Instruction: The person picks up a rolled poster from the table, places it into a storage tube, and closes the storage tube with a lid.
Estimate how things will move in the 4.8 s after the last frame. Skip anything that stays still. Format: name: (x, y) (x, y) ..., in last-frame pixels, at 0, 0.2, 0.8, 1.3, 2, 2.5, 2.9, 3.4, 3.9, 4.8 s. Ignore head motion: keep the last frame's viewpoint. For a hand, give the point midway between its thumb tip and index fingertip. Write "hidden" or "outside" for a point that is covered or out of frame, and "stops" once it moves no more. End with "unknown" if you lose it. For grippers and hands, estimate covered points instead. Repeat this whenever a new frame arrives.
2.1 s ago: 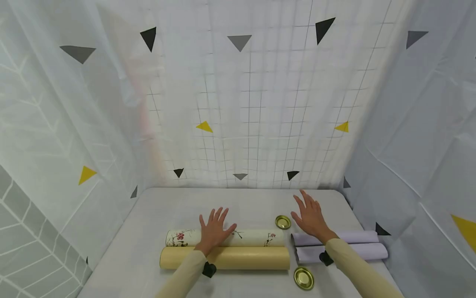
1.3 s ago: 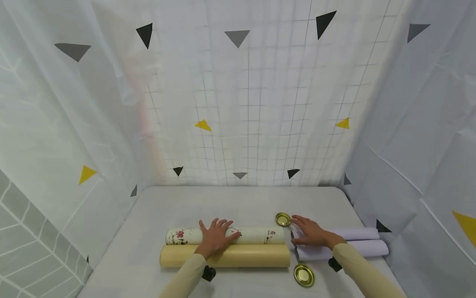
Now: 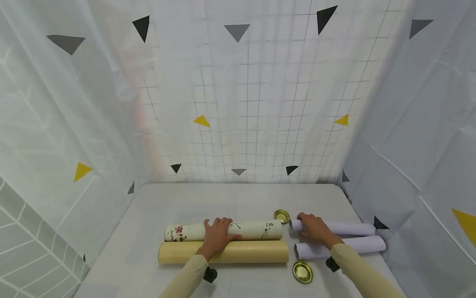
rolled white poster: (333, 228) (331, 227) (323, 227) (319, 225) (317, 226) (317, 227) (316, 227) (305, 220) (295, 219) (292, 221)
right hand: (303, 227) (299, 224) (288, 223) (286, 223) (290, 226) (309, 229) (312, 229) (299, 223) (291, 222) (317, 217)

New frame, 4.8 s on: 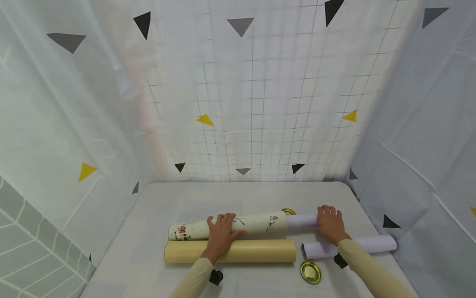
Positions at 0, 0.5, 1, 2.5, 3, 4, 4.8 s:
rolled white poster: (300, 221) (301, 221) (292, 218) (289, 220) (288, 219) (288, 223) hidden
right hand: (326, 217) (331, 222) (320, 220) (291, 222) (287, 223) (284, 224) (295, 216)

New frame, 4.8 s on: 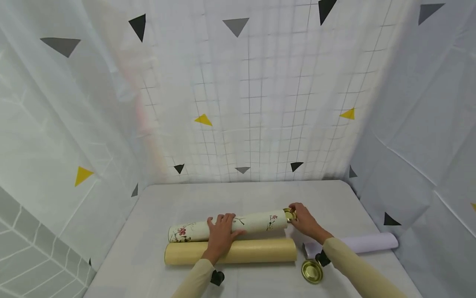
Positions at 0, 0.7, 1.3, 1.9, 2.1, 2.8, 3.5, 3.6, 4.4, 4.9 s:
right hand: (295, 213) (290, 223) (293, 223) (295, 222) (294, 220) (292, 214) (291, 208) (290, 208) (288, 210) (285, 209)

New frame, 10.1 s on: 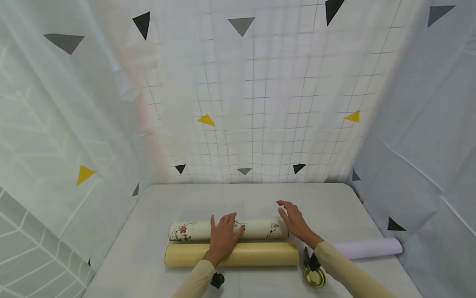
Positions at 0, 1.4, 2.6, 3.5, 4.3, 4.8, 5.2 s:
rolled white poster: (353, 249) (353, 249) (353, 248) (349, 249) (340, 247) (337, 246) (333, 245)
left hand: (245, 220) (258, 245) (260, 245) (258, 252) stops
right hand: (284, 206) (294, 221) (306, 257) (309, 252) (300, 249) (297, 246) (297, 244)

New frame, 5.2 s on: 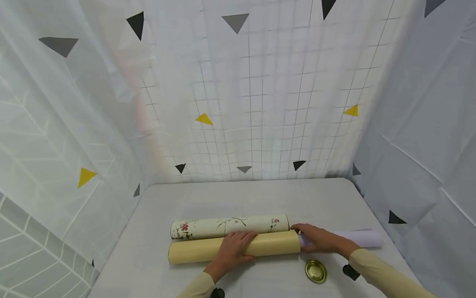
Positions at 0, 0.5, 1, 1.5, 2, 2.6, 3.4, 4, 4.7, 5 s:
rolled white poster: (335, 239) (335, 238) (335, 240) (322, 240) (317, 241) (316, 242) (307, 242) stops
right hand: (299, 239) (321, 243) (329, 242) (317, 244) (310, 244) (330, 245) (314, 245) (304, 244) (324, 245) (317, 245)

